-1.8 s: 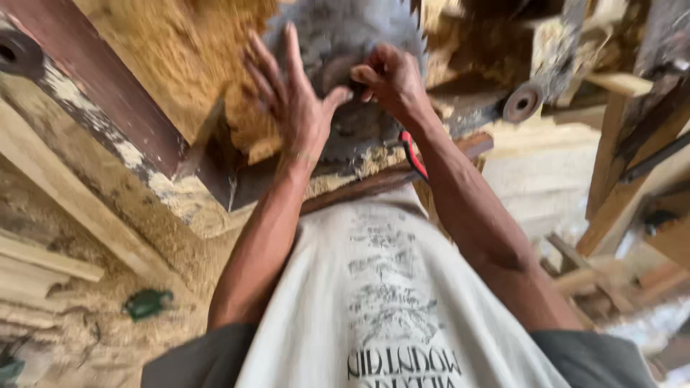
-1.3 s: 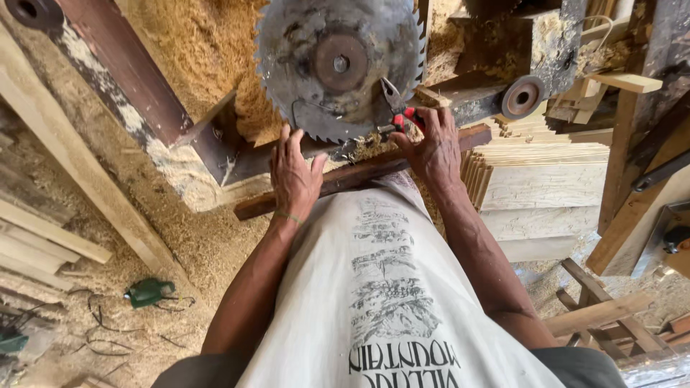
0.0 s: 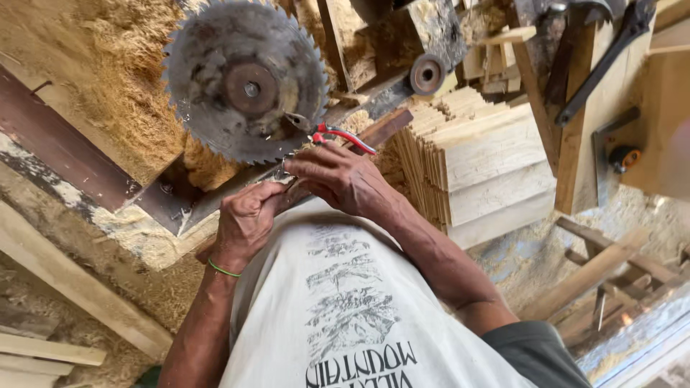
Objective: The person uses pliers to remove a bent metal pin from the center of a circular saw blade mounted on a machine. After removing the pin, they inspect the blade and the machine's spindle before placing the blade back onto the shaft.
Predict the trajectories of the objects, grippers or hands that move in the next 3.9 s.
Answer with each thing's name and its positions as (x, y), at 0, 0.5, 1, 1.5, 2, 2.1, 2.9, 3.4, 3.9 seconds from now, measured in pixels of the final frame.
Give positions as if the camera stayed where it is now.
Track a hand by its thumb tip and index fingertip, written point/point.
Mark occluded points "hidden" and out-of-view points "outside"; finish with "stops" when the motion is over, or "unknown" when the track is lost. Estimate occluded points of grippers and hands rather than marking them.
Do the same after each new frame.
bent metal wire pin: (287, 183) (276, 199) (239, 215) hidden hidden hidden hidden hidden hidden
left hand: (277, 198)/(279, 190) (267, 207)/(272, 198) (224, 221)/(238, 212) (254, 180)/(267, 170) (335, 130)/(348, 107) (343, 123)/(350, 102) (359, 108)/(358, 104) (357, 97)/(354, 92) (371, 92)/(365, 78)
right hand: (309, 186)/(301, 164) (292, 214)/(283, 202) (252, 227)/(246, 214) (270, 211)/(262, 201) (349, 167)/(337, 172) (353, 156)/(345, 164) (349, 133)/(355, 127) (357, 123)/(365, 111) (372, 118)/(377, 104)

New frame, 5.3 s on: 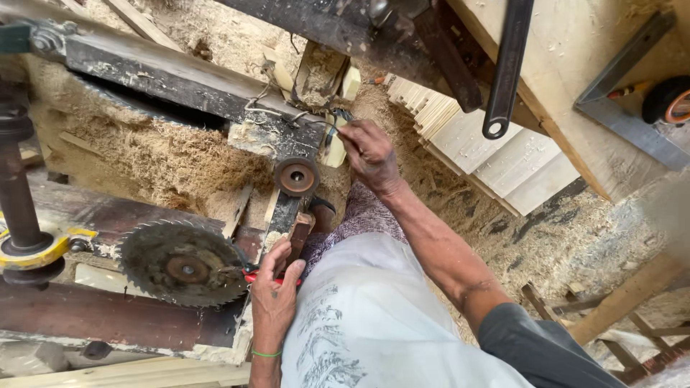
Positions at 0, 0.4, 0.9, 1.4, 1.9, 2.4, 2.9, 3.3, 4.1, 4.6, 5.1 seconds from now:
left hand: (301, 266)/(289, 247) (298, 267)/(286, 249) (296, 265)/(284, 248) (296, 266)/(283, 247) (295, 263)/(284, 247) (295, 261)/(285, 245) (294, 259)/(283, 243) (295, 260)/(284, 245) (286, 260)/(274, 248) stops
right hand: (341, 139)/(340, 135) (342, 135)/(341, 128) (342, 129)/(340, 124) (347, 126)/(339, 122) (352, 132)/(346, 130) (347, 129)/(345, 128) (342, 132)/(349, 136) (335, 139)/(344, 138) (344, 136)/(344, 131) (350, 128)/(343, 128) (342, 134)/(336, 136)

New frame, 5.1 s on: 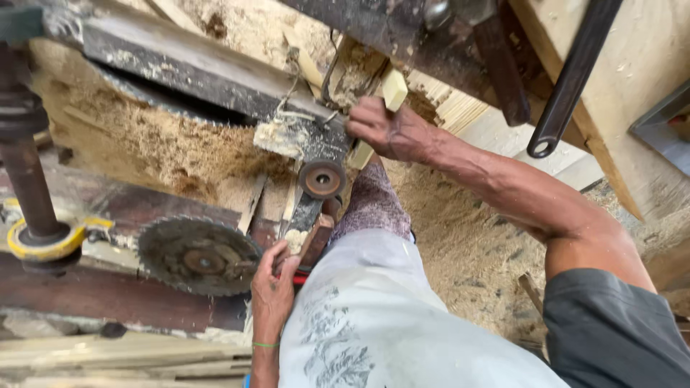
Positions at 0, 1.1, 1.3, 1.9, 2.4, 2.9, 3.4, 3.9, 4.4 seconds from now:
left hand: (293, 258)/(283, 242) (297, 257)/(285, 238) (293, 257)/(283, 240) (293, 257)/(282, 241) (289, 271)/(278, 256) (288, 314)/(278, 301) (255, 334)/(251, 319) (270, 336)/(268, 327) (278, 311)/(274, 303)
right hand: (361, 126)/(355, 129) (360, 120)/(367, 132) (349, 109)/(353, 117) (360, 96)/(362, 88) (365, 85)/(361, 83) (365, 89)/(365, 91) (400, 151)/(401, 152) (344, 71)/(342, 62) (347, 70)/(353, 76)

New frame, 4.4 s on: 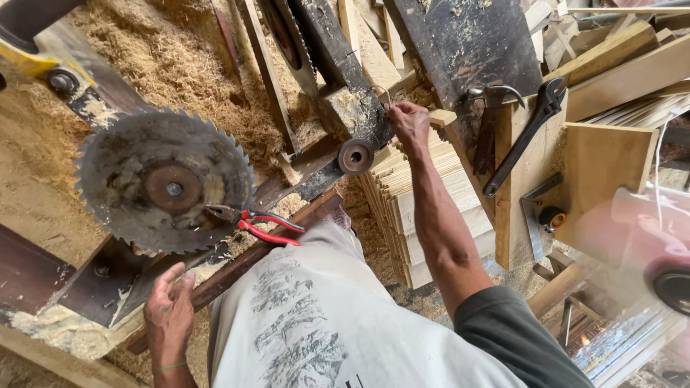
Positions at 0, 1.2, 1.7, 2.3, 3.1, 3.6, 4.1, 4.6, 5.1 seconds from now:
coarse-toothed circular saw blade: (168, 184) (168, 184) (168, 184) (162, 192) (174, 193) (176, 190) (73, 247) outside (47, 358)
red-handled pliers: (251, 221) (251, 221) (230, 239) (215, 244) (219, 245) (228, 245) (258, 245) (240, 254) (233, 283)
left hand: (193, 273)/(180, 266) (146, 309)/(139, 293) (101, 303)/(107, 286) (145, 232)/(152, 225) outside/(6, 298) (135, 240)/(145, 226) (64, 301)/(65, 296) outside outside
right hand: (393, 104)/(391, 112) (373, 180)/(380, 186) (257, 250)/(260, 237) (241, 264)/(249, 253) (237, 250)/(249, 244) (249, 260)/(259, 256) (272, 261)/(284, 257) (253, 262)/(268, 251) (230, 253)/(236, 245)

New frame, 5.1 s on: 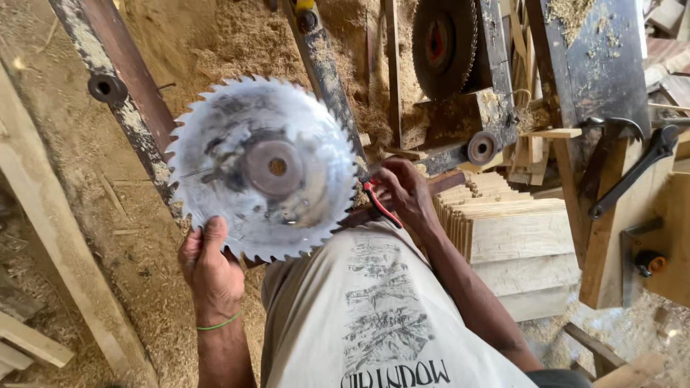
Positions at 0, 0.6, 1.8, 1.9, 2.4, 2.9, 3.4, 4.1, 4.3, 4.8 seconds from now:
coarse-toothed circular saw blade: (267, 168) (228, 145) (179, 88) (182, 90) (177, 86) (188, 111) (178, 131) stops
red-handled pliers: (374, 194) hidden (357, 166) stops
small metal bushing ring: hidden hidden hidden (305, 27) (310, 18) outside outside hidden hidden hidden
left hand: (213, 215)/(221, 218) (207, 192)/(241, 174) (191, 96)/(224, 102) (187, 95)/(220, 100) (183, 94)/(213, 98) (179, 100)/(210, 98) (169, 113)/(200, 108) (160, 123)/(189, 117) (159, 126)/(186, 119) (164, 129)/(190, 122)
right hand: (387, 164)/(383, 166) (325, 116)/(324, 124) (287, 24)/(298, 20) (295, 26)/(307, 23) (307, 20)/(315, 11) outside outside (265, 6)/outside (267, 1)/outside (257, 1)/outside

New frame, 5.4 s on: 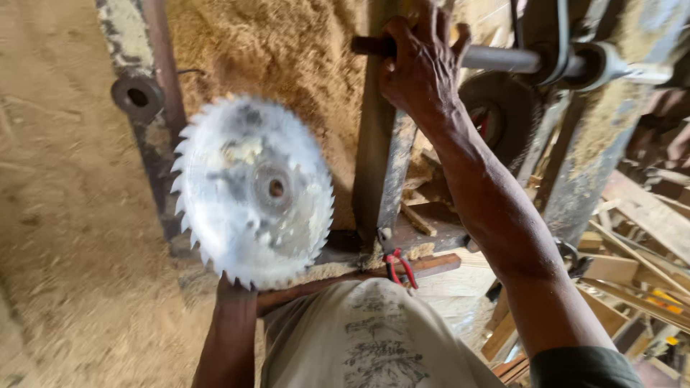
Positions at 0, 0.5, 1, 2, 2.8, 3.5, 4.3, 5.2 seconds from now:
coarse-toothed circular saw blade: (257, 192) (265, 147) (284, 105) (314, 78) (330, 78) (387, 103) (396, 91) (407, 99)
left hand: (236, 188)/(256, 171) (256, 165)/(265, 149) (301, 158)/(293, 136) (322, 157)/(325, 126) (346, 117)/(345, 97) (361, 109)/(369, 86) (369, 121)/(365, 94) (367, 105)/(358, 95)
right hand: (401, 55)/(402, 22) (357, 157)/(350, 158) (345, 133)/(329, 141) (347, 122)/(327, 129) (345, 123)/(327, 128) (364, 141)/(335, 152) (420, 193)/(406, 195) (397, 177)/(387, 179)

